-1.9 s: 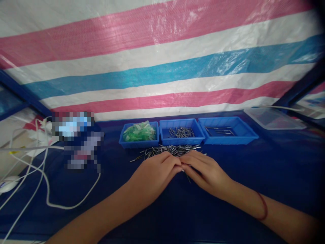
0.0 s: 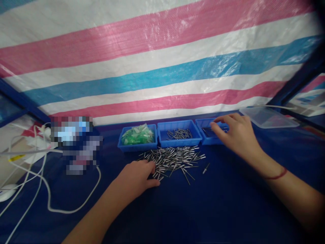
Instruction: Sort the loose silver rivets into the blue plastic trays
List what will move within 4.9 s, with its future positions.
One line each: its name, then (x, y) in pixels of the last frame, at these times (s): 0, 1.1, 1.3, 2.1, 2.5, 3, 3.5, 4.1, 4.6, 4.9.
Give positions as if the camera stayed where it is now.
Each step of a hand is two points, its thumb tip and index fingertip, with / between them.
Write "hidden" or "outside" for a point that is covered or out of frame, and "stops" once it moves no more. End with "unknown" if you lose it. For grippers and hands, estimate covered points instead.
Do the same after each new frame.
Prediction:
silver rivet: hidden hidden (178, 161) (180, 163) (176, 162) (226, 116) hidden hidden hidden hidden
silver rivet: hidden hidden hidden hidden hidden hidden hidden hidden (149, 172) (169, 147)
left hand: (158, 182)/(152, 177) (164, 158)/(162, 160) (174, 162)/(175, 163) (183, 168)/(181, 170) (182, 166)/(177, 165) (175, 163)/(179, 163) (165, 163)/(170, 159) (128, 174)/(129, 162) (148, 164)/(149, 165) (169, 150)/(171, 152)
right hand: (213, 124)/(214, 123) (181, 169)/(175, 162) (183, 164)/(179, 161) (185, 164)/(184, 166) (185, 164)/(183, 165) (231, 120)/(232, 123) (220, 125)/(224, 128) (190, 164)/(192, 169) (179, 167)/(176, 162) (171, 147)/(171, 149)

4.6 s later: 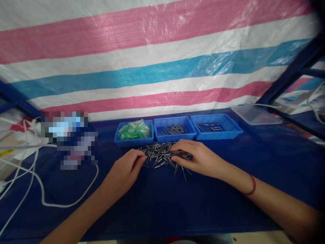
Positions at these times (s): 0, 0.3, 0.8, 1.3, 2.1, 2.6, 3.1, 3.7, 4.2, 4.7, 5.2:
silver rivet: (146, 165) (165, 141) (169, 144) (186, 124) hidden hidden hidden hidden hidden hidden hidden
silver rivet: hidden hidden hidden hidden hidden (164, 153) (165, 152) (164, 148) (199, 120) hidden hidden
left hand: (145, 158)/(146, 159) (165, 143)/(166, 145) (167, 152)/(167, 150) (159, 149)/(161, 142) (160, 159)/(160, 158) (161, 157)/(160, 158) (163, 153)/(164, 154) (161, 149)/(163, 149) (156, 153)/(157, 152) (143, 165)/(144, 158) (144, 165)/(142, 165)
right hand: (175, 159)/(172, 155) (167, 140)/(167, 142) (171, 144)/(170, 147) (194, 127)/(193, 130) (174, 148)/(172, 149) (168, 157)/(166, 157) (168, 155)/(164, 157) (168, 153)/(166, 153) (197, 123)/(196, 124) (203, 122)/(204, 120) (189, 130)/(189, 131)

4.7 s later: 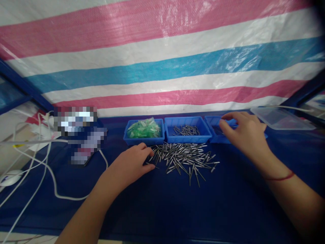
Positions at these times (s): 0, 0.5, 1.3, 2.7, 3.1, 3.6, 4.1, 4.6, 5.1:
silver rivet: hidden hidden hidden hidden hidden (180, 158) (179, 156) (200, 127) hidden
left hand: (154, 166)/(154, 158) (154, 165)/(152, 165) (181, 161)/(180, 165) (151, 156)/(150, 155) (157, 156)/(155, 158) (185, 161)/(179, 164) (183, 159)/(179, 159) (176, 159)/(174, 154) (174, 172)/(170, 165)
right hand: (221, 123)/(222, 121) (206, 131)/(205, 132) (183, 156)/(182, 155) (227, 121)/(229, 120) (203, 137)/(200, 134) (184, 160)/(183, 161) (187, 157)/(184, 156) (207, 134)/(205, 136) (206, 131)/(204, 129)

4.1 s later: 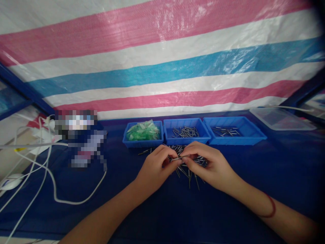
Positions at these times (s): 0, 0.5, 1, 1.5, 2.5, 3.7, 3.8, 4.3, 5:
silver rivet: (177, 159) (198, 129) hidden hidden hidden hidden hidden hidden hidden
silver rivet: hidden hidden hidden hidden (174, 151) (225, 131) hidden hidden hidden
left hand: (182, 162)/(177, 162) (175, 162)/(173, 157) (173, 175)/(169, 167) (172, 165)/(169, 165) (172, 157)/(172, 159) (140, 153)/(140, 154) (141, 156)/(142, 153) (153, 159)/(152, 160) (170, 157)/(171, 159)
right hand: (186, 160)/(182, 159) (205, 136)/(203, 139) (205, 133)/(202, 131) (180, 164)/(179, 164) (179, 150)/(177, 150) (228, 122)/(230, 127) (224, 124)/(225, 126) (181, 166)/(182, 165) (183, 158)/(179, 156)

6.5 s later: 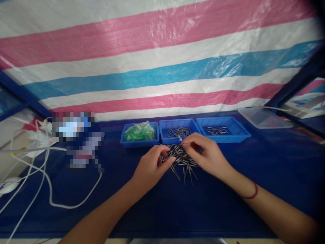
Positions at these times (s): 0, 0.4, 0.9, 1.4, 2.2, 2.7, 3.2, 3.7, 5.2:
silver rivet: (180, 140) (210, 131) hidden hidden hidden hidden hidden hidden hidden
left hand: (173, 159)/(170, 153) (172, 167)/(170, 160) (170, 163)/(169, 163) (175, 161)/(173, 160) (172, 158)/(172, 154) (178, 177)/(178, 172) (175, 166)/(173, 165) (175, 160)/(174, 160) (175, 169)/(177, 166)
right hand: (187, 145)/(185, 148) (215, 128)/(217, 129) (182, 151)/(182, 152) (176, 156)/(175, 158) (182, 152)/(180, 153) (217, 121)/(217, 121) (183, 156)/(182, 156) (177, 157)/(177, 158) (212, 125)/(213, 124)

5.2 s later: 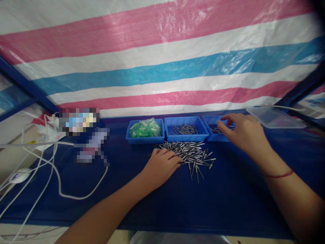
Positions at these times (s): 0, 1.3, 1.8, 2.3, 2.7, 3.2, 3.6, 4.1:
silver rivet: hidden (181, 151) (181, 153) (181, 149) (233, 118) hidden hidden hidden
left hand: (180, 165)/(182, 163) (179, 154)/(183, 154) (184, 158)/(183, 158) (182, 158)/(179, 150) (186, 176)/(187, 168) (183, 173)/(184, 170) (180, 166)/(185, 162) (179, 156)/(181, 151)
right hand: (220, 123)/(220, 122) (183, 154)/(185, 155) (184, 155)/(184, 156) (188, 149)/(185, 150) (238, 119)/(242, 119) (222, 122)/(224, 123) (203, 134)/(203, 137) (182, 156)/(179, 154)

